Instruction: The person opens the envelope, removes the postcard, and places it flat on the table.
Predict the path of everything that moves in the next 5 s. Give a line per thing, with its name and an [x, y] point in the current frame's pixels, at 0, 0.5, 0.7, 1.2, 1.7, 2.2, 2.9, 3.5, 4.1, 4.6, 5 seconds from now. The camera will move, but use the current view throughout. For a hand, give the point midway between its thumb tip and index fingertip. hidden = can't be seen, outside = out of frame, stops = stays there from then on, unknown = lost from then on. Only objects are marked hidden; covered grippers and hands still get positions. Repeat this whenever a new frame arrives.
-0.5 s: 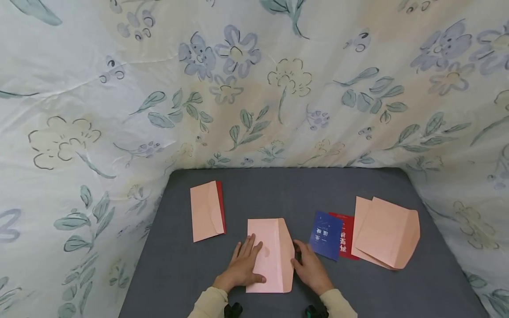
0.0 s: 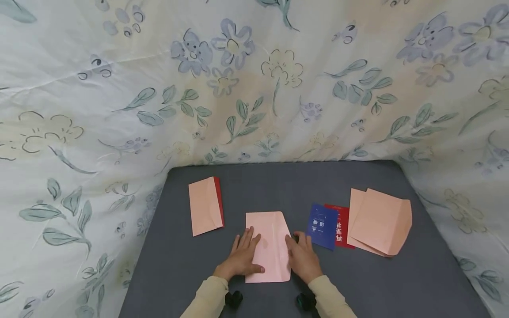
right hand: [289, 246] [283, 247] [274, 246] [271, 239] [272, 237] [271, 237] [273, 240] [274, 239] [271, 238] stops

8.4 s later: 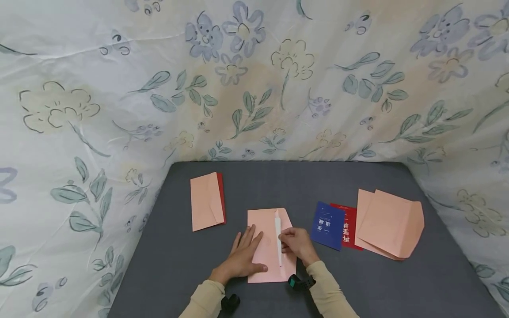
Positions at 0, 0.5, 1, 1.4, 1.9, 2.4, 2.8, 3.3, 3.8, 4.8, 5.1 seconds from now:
white postcard: [278, 238] [281, 238] [283, 238] [284, 240] [284, 240] [283, 239] [284, 239] [286, 239] [289, 240] [289, 237] [292, 236]
right hand: [281, 238] [285, 234] [289, 233] [291, 235] [291, 235] [290, 234] [291, 235] [295, 234] [301, 235] [304, 232] [306, 231]

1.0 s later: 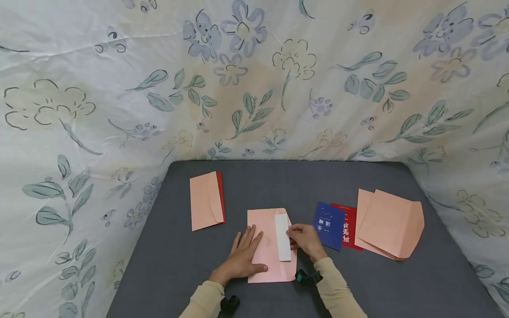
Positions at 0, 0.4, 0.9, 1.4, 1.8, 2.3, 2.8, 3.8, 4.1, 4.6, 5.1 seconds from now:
white postcard: [282, 238] [284, 239] [283, 240] [283, 239] [284, 239] [286, 238] [289, 239] [289, 236] [292, 236] stops
right hand: [289, 232] [290, 235] [291, 235] [290, 234] [291, 234] [295, 234] [301, 235] [304, 232] [306, 231] stops

